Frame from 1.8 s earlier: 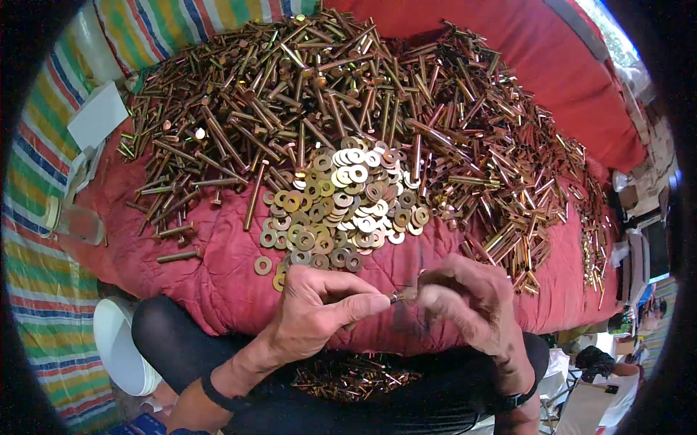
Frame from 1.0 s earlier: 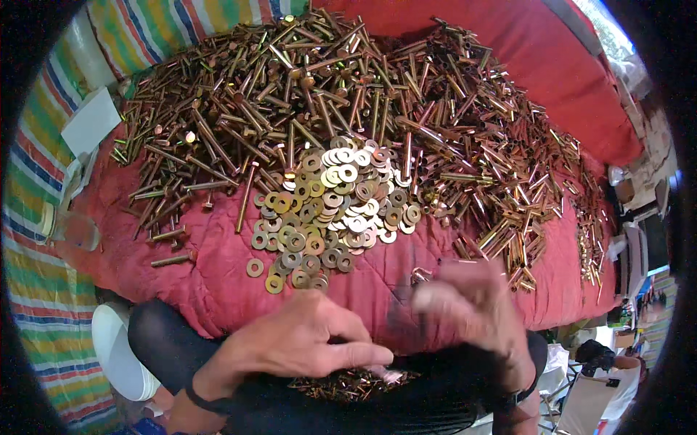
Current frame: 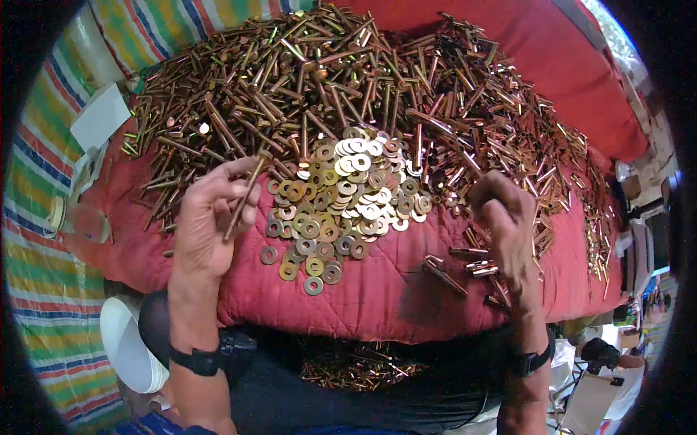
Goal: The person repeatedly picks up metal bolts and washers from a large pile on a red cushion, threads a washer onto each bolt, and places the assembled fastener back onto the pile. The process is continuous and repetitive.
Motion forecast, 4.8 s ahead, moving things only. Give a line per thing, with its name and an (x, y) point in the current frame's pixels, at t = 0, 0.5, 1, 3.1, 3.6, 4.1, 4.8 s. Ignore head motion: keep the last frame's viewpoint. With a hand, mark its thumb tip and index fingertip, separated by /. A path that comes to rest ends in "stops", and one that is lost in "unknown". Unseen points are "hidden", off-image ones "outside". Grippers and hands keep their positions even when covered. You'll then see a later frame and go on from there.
long brass bolt: (244, 198) (366, 261) (365, 252) (399, 281) (381, 266) (399, 279) (386, 288)
left hand: (245, 187)/(256, 163) (375, 270)/(372, 252) (362, 263)/(357, 256) (392, 289)/(400, 279) (375, 271)/(384, 263) (394, 285)/(406, 258) (382, 281)/(391, 289)
right hand: (485, 206)/(476, 200) (431, 219)/(431, 207) (434, 227)/(434, 225) (455, 217)/(463, 215) (459, 223)/(459, 213) (453, 234)/(451, 224) (424, 301)/(421, 276)

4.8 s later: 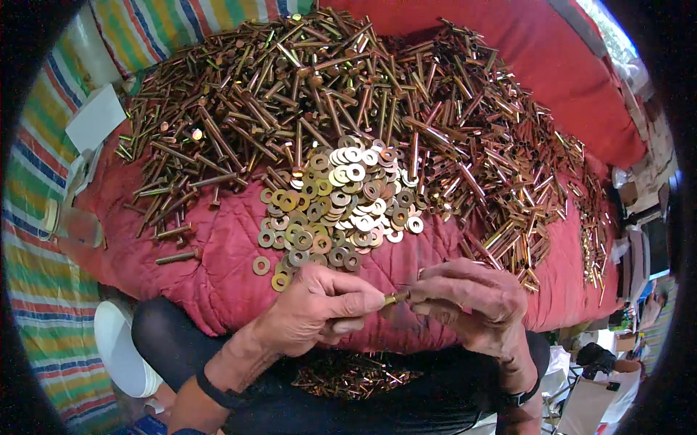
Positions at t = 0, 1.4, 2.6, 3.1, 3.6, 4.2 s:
left hand: (375, 294)/(384, 302) (383, 303)/(382, 287) (387, 307)/(389, 299) (246, 211)/(257, 192) (226, 174)/(237, 153) (213, 154)/(214, 136)
right hand: (418, 315)/(415, 290) (423, 293)/(431, 273) (409, 304)/(417, 289) (436, 294)/(448, 276) (449, 250)/(447, 243) (423, 242)/(424, 229)

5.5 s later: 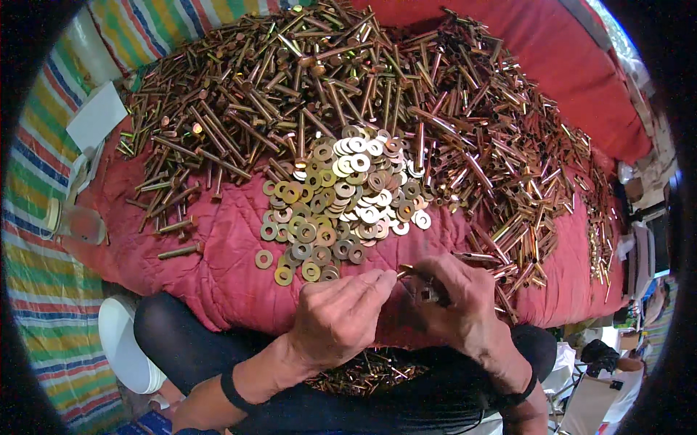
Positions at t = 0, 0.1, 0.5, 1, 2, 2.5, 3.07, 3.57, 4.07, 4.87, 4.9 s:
long brass bolt: (390, 279) (390, 283) (384, 288) (410, 298) (398, 294) (365, 307) (378, 280) (382, 279) (381, 285) (381, 304) (381, 305)
brass sleeve tube: (428, 293) (430, 293) (451, 283) (468, 268) (428, 280) (365, 307) hidden hidden hidden (358, 307) (358, 307)
flat brass washer: (405, 271) (409, 273) (403, 280) (419, 296) (401, 293) hidden hidden hidden hidden hidden hidden
small brass nut: hidden hidden hidden hidden hidden hidden hidden (423, 266) (416, 278) (421, 299) (416, 301)
left hand: (377, 298)/(389, 274) (375, 299)/(390, 274) (385, 297)/(389, 278) (407, 310)/(405, 295) (386, 302)/(384, 290) (377, 273)/(395, 267) (384, 285)/(389, 277) (381, 279)/(388, 275) (379, 285)/(385, 285) (393, 313)/(389, 295) (393, 315)/(390, 295)
right hand: (415, 285)/(418, 272) (417, 289)/(420, 273) (425, 279)/(427, 272) (493, 226)/(473, 238) (438, 245)/(450, 238) (400, 286)/(399, 258) (450, 215)/(453, 199) (434, 261)/(421, 253) (419, 294)/(419, 262) (418, 320)/(419, 297) (418, 317)/(420, 295)

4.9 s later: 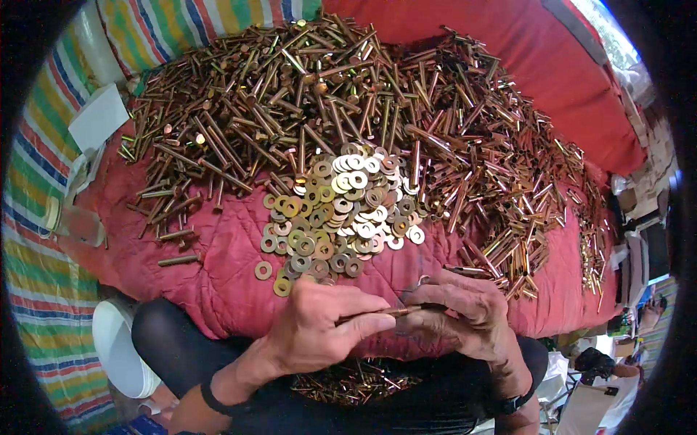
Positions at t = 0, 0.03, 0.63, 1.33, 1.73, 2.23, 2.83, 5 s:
long brass bolt: (376, 314) (376, 315) (377, 298) (380, 304) (384, 311) hidden hidden hidden
long brass bolt: (176, 235) (176, 235) (176, 235) (176, 235) (176, 235) hidden hidden (390, 303)
brass sleeve tube: hidden hidden hidden hidden hidden hidden (452, 228) (426, 287)
small brass nut: (414, 310) (410, 312) (409, 291) (407, 297) hidden hidden hidden hidden
left hand: (388, 323)/(384, 306) (387, 325)/(385, 306) (382, 309)/(379, 296) (383, 314)/(384, 303) (385, 320)/(387, 314) (204, 217)/(210, 204) (190, 220)/(190, 211) (391, 307)/(395, 295)
right hand: (412, 330)/(412, 309) (412, 327)/(413, 307) (420, 303)/(422, 285) (409, 315)/(417, 290) (403, 317)/(410, 302) (454, 218)/(473, 198) (443, 241)/(442, 237) (470, 227)/(444, 256)

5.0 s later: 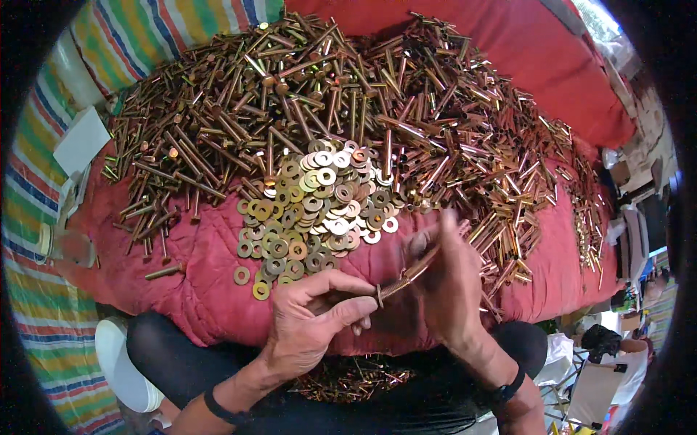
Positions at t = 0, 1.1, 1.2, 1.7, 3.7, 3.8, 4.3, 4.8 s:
long brass bolt: (365, 300) (359, 291) (358, 290) (352, 296) (358, 318) (366, 309) (343, 317) (356, 293)
small brass nut: hidden hidden hidden (393, 283) hidden (389, 299) (366, 312) (380, 284)
left hand: (370, 303)/(373, 292) (356, 300)/(366, 285) (356, 298)/(363, 285) (343, 293)/(346, 296) (361, 310)/(364, 319) (367, 308)/(367, 308) (353, 322)/(348, 314) (350, 296)/(346, 294)
right hand: (446, 215)/(422, 247) (423, 213)/(429, 203) (426, 220)/(429, 204) (396, 298)/(394, 272) (397, 324)/(393, 302) (396, 318)/(397, 295) (376, 307)/(390, 310) (401, 292)/(402, 277)

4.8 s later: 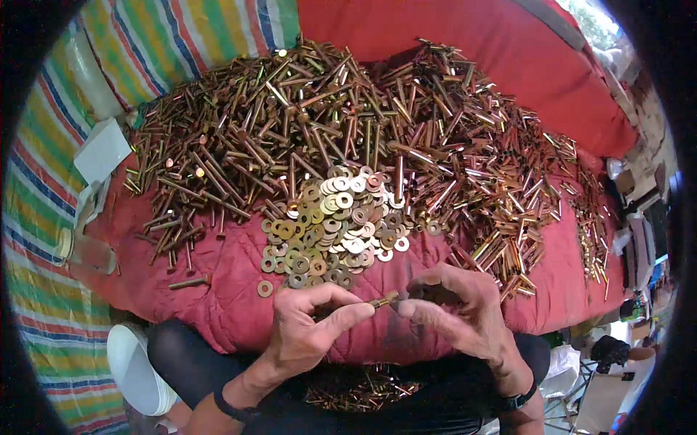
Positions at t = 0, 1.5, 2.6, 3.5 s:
long brass bolt: (370, 306) (366, 385) hidden hidden
long brass bolt: hidden hidden (271, 243) (368, 305)
left hand: (365, 308)/(361, 306) (262, 236)/(276, 220) (259, 213)/(262, 186) (372, 305)/(373, 291)
right hand: (410, 304)/(411, 290) (452, 215)/(447, 197) (417, 256)/(421, 245) (386, 314)/(392, 301)

